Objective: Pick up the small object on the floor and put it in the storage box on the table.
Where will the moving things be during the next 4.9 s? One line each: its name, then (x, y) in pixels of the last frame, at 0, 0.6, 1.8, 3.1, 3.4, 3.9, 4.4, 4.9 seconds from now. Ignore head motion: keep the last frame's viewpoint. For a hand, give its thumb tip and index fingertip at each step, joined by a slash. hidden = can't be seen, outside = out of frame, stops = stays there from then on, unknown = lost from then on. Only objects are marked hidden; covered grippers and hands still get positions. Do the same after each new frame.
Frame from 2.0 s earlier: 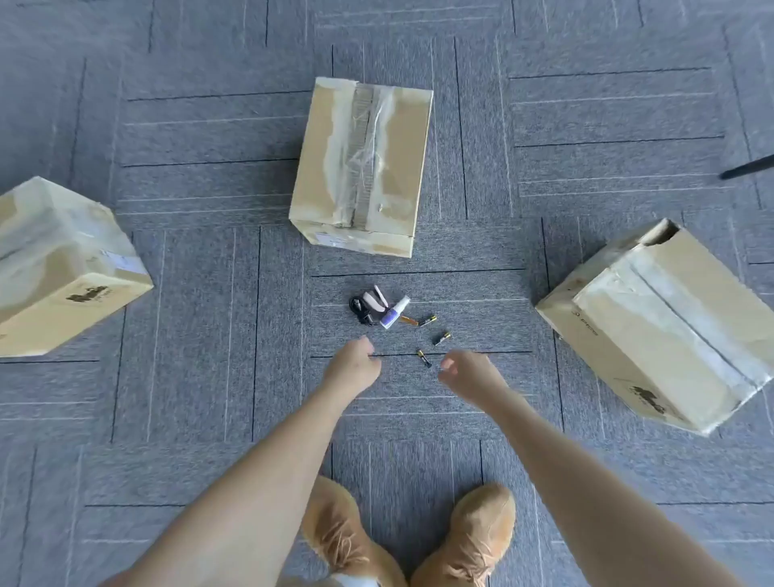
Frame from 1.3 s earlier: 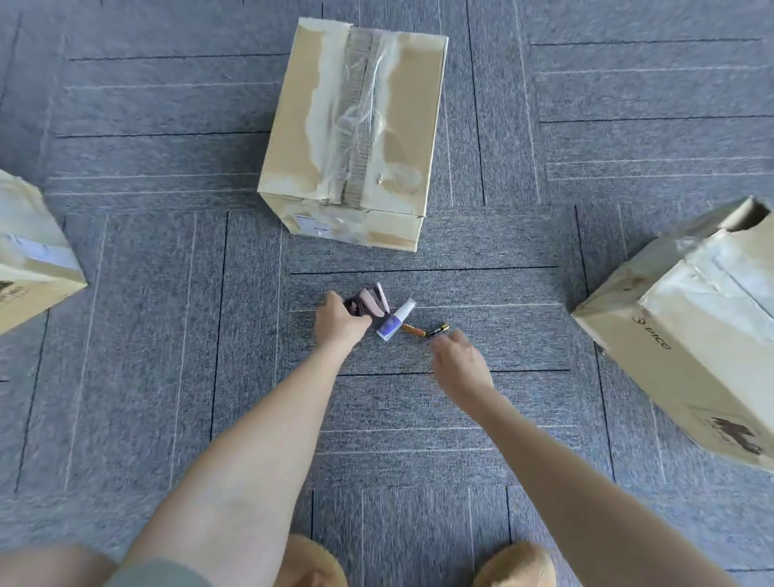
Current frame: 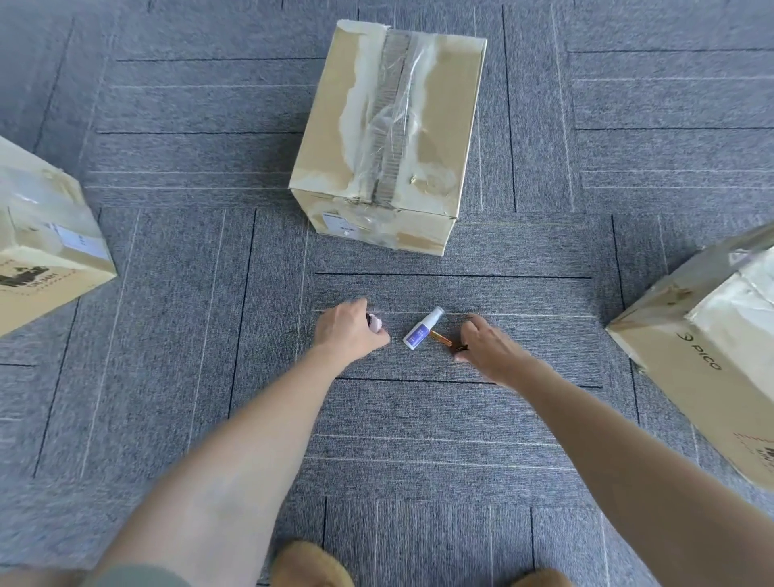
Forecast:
white glue bottle with purple label: (423, 328) (423, 328) (396, 315) (418, 325) (420, 324) (413, 323) (419, 342) (389, 340)
small pink stapler: (374, 323) (371, 332) (341, 341) (355, 338) (355, 345) (347, 345) (352, 345) (258, 400)
coiled black cable: (366, 320) hidden hidden hidden hidden hidden hidden (268, 369)
left hand: (381, 331)/(360, 315) (382, 343)/(368, 332) (357, 341)/(345, 336) (369, 332)/(364, 326) (371, 340)/(365, 336) (363, 344)/(357, 340) (368, 346)/(361, 341) (320, 380)/(305, 364)
right hand: (454, 353)/(463, 341) (435, 342)/(449, 333) (397, 297)/(417, 339) (427, 324)/(434, 340) (439, 317)/(441, 327) (394, 316)/(419, 333) (409, 342)/(419, 343) (349, 354)/(355, 351)

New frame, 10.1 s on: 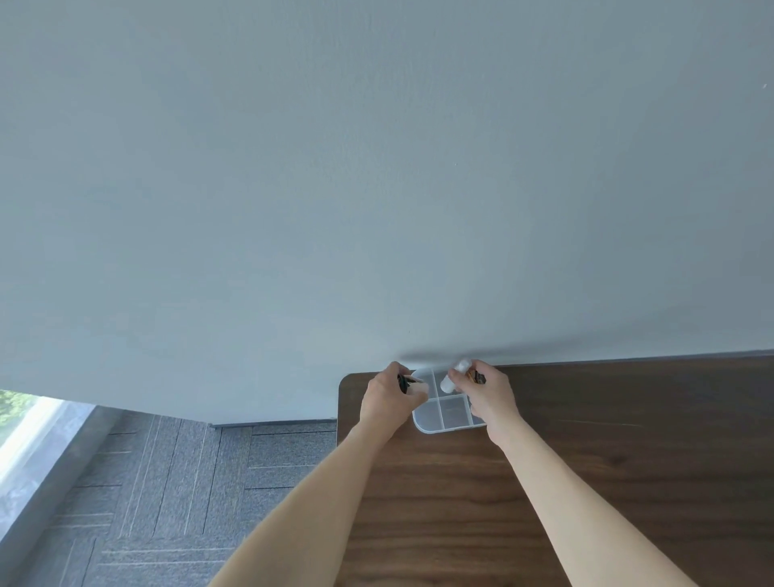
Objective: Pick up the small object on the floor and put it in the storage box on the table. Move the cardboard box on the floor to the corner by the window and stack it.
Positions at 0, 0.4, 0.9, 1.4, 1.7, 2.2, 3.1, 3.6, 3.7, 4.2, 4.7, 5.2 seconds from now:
coiled black cable: (403, 384) (397, 386) (403, 407) (415, 411) (434, 414) (433, 418) (433, 418) hidden hidden hidden hidden hidden
bunch of black and gold batteries: (479, 378) (476, 386) (471, 400) (452, 415) (457, 413) (457, 413) (457, 413) hidden hidden hidden hidden hidden
left hand: (420, 387)/(414, 378) (422, 393)/(408, 383) (417, 389)/(407, 398) (426, 406)/(421, 400) (421, 406)/(423, 400) (392, 428)/(403, 426) outside outside unknown
right hand: (449, 371)/(453, 377) (455, 378)/(450, 373) (464, 421)/(461, 401) (466, 416)/(460, 399) (474, 423)/(462, 400) (485, 429)/(475, 426) outside outside unknown

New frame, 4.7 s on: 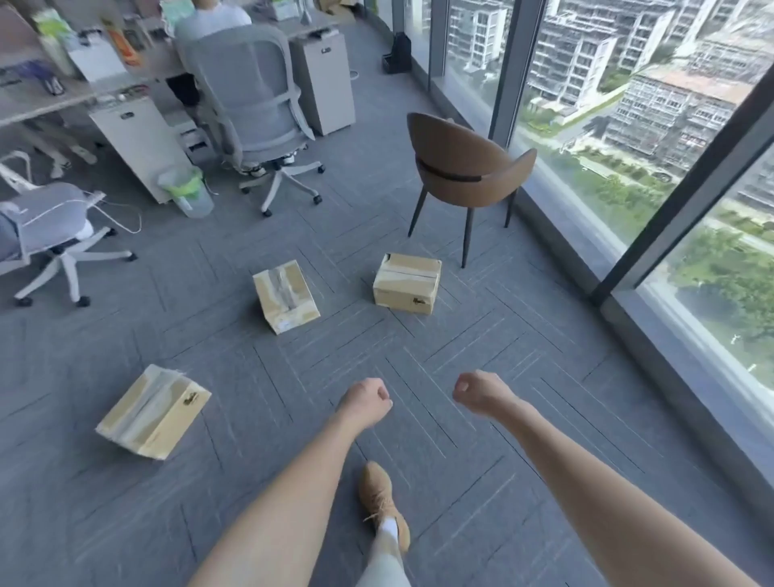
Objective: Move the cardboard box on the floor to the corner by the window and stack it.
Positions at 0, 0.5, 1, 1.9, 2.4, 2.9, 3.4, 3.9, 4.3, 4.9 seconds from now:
taped cardboard box with torn corner: (408, 283) (408, 283) (408, 283) (409, 281) (408, 276) (411, 255) (459, 192) (599, 184) outside hidden
left hand: (388, 401)/(385, 403) (369, 266)/(369, 270) (377, 244)/(378, 247) (388, 300)/(376, 298) (389, 291)/(380, 290) (387, 265)/(380, 254) (423, 195)/(419, 186) (541, 166)/(560, 155) outside outside
right hand: (463, 394)/(463, 398) (428, 262)/(428, 268) (421, 251)/(424, 255) (417, 307)/(429, 305) (413, 295)/(422, 294) (419, 263)/(431, 268) (467, 204)/(485, 207) (579, 216)/(617, 228) outside unknown

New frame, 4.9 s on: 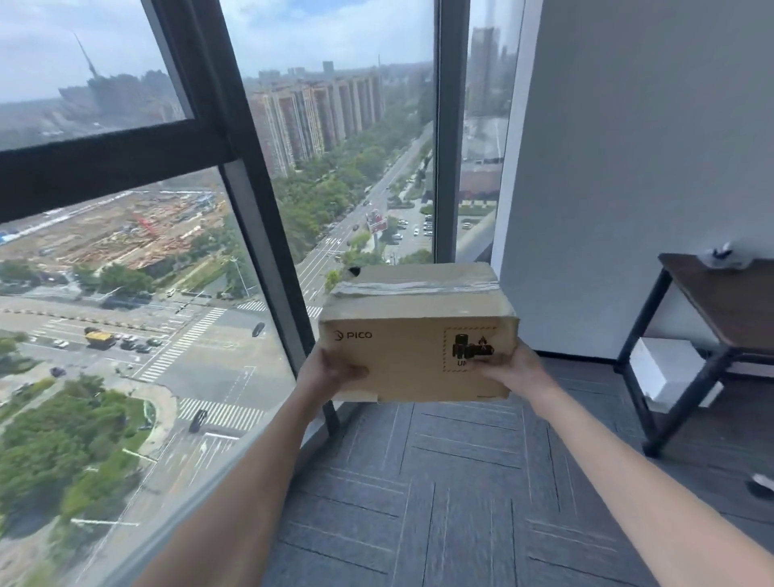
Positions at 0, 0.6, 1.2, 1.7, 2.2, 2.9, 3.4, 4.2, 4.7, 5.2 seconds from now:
taped cardboard box with torn corner: (418, 332) (412, 223) (444, 189) (447, 191) (449, 221) (455, 293) (458, 300) stops
left hand: (370, 374)/(349, 343) (383, 249)/(377, 241) (420, 207)/(413, 204) (429, 210)/(422, 209) (432, 243)/(427, 241) (443, 311)/(437, 307) (445, 315)/(440, 309) (446, 323)/(440, 321) (445, 325)/(437, 322) (447, 299)/(445, 301)
right hand: (462, 364)/(483, 339) (441, 247)/(457, 244) (463, 208)/(474, 208) (462, 204)/(472, 210) (462, 237)/(471, 241) (465, 305)/(476, 311) (470, 314)/(478, 314) (472, 327)/(479, 327) (472, 330)/(480, 330) (468, 298)/(471, 302)

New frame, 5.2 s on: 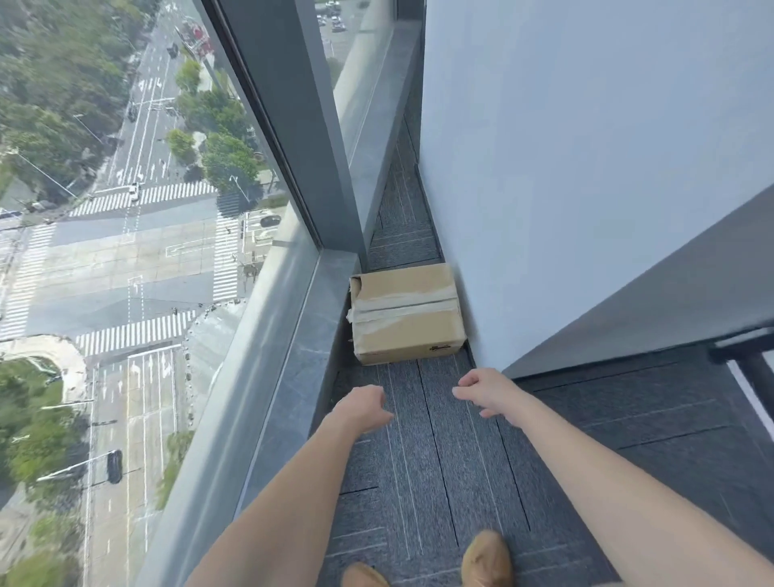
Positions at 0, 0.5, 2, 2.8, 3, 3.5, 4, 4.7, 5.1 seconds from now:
left hand: (389, 413)/(380, 401) (744, 541)/(668, 472) unknown
right hand: (454, 389)/(460, 384) outside unknown

